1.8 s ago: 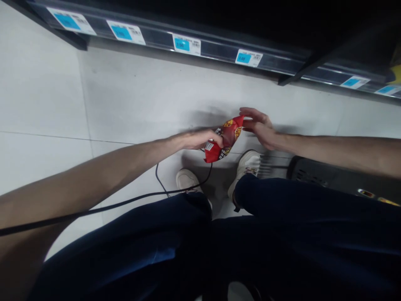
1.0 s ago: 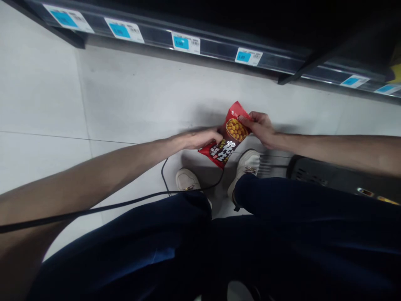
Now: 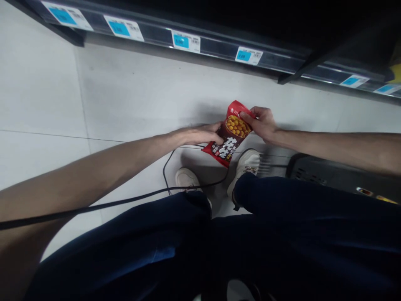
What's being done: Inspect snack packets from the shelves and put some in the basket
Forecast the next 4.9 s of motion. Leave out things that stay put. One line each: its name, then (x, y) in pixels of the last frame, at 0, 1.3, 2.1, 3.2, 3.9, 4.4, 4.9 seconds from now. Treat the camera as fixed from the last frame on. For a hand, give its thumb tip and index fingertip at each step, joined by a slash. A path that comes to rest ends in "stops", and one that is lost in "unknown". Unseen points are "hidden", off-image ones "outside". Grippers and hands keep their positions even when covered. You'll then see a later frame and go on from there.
red and brown peanut snack packet: (231, 135) (236, 124) (236, 125) stops
left hand: (221, 145)/(235, 130) (226, 154)/(235, 131) (227, 156)/(235, 132) (226, 156)/(236, 132) stops
right hand: (238, 112)/(248, 120) (245, 100)/(249, 107) (244, 101)/(251, 111) stops

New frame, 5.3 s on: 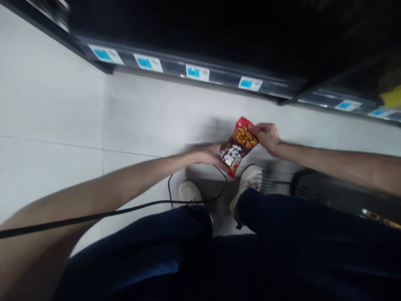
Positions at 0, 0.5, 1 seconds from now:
red and brown peanut snack packet: (239, 147) (237, 141) (236, 118)
left hand: (230, 173)/(239, 154) (239, 150)/(242, 139) (238, 124)/(235, 117)
right hand: (246, 125)/(253, 135) (250, 114)/(252, 123) (251, 104)/(248, 108)

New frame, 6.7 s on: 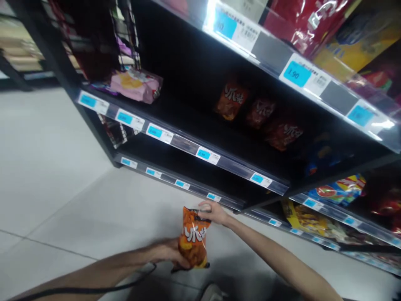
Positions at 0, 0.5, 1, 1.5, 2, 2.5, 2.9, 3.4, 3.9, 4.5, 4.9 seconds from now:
orange snack bag with black edges: (194, 239) (197, 233) (195, 216) (199, 226) (201, 232) (198, 227) (198, 218) (199, 225) (198, 228) stops
right hand: (198, 215)/(197, 210) (202, 210)/(208, 215) (202, 197)/(202, 196) (207, 204)/(208, 205) (207, 206)/(209, 206) unknown

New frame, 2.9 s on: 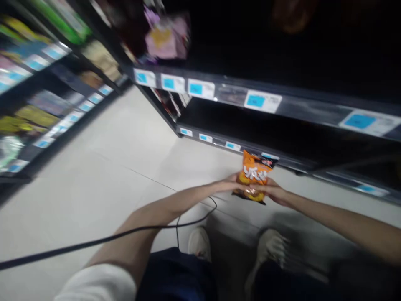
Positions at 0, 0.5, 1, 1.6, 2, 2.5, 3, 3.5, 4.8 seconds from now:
orange snack bag with black edges: (254, 177) (256, 184) (255, 186) (254, 187) (253, 188) (254, 188) (253, 189) stops
left hand: (253, 194)/(255, 179) (252, 183)/(254, 184) (251, 186)/(252, 188) (252, 189)/(252, 190) (251, 189)/(252, 191) (251, 190)/(252, 192) (251, 190)/(251, 192) (250, 192)/(250, 194) (247, 209)/(251, 199)
right hand: (250, 188)/(247, 180) (251, 194)/(250, 184) (250, 196)/(248, 187) (250, 198)/(249, 189) (250, 199)/(248, 189) (250, 199)/(248, 189) (249, 199)/(247, 191) (252, 187)/(248, 190) (249, 202)/(246, 193)

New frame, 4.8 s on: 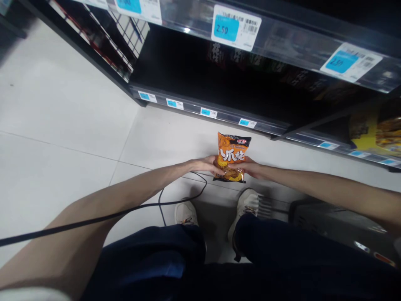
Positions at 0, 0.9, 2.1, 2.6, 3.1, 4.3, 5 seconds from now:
orange snack bag with black edges: (231, 158) (232, 159) (239, 154) (224, 148) (231, 148) (230, 156) (230, 157)
left hand: (226, 175)/(230, 165) (224, 178)/(230, 167) (230, 165)/(225, 147) (226, 163)/(227, 153) (229, 164)/(233, 156) stops
right hand: (228, 168)/(225, 161) (228, 171)/(225, 164) (232, 156)/(233, 154) (227, 156)/(230, 155) (230, 157)/(227, 155) (227, 167)/(227, 158) (226, 167)/(227, 158)

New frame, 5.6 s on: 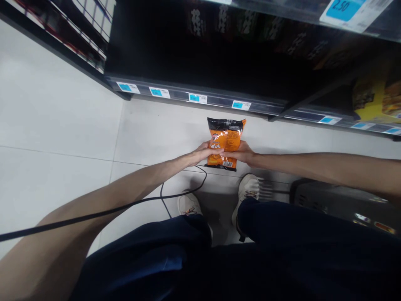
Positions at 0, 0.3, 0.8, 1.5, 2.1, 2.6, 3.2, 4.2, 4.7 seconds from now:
left hand: (226, 151)/(225, 145) (226, 152)/(225, 145) (225, 152)/(225, 145) (225, 151)/(224, 145) (220, 140)/(225, 142) stops

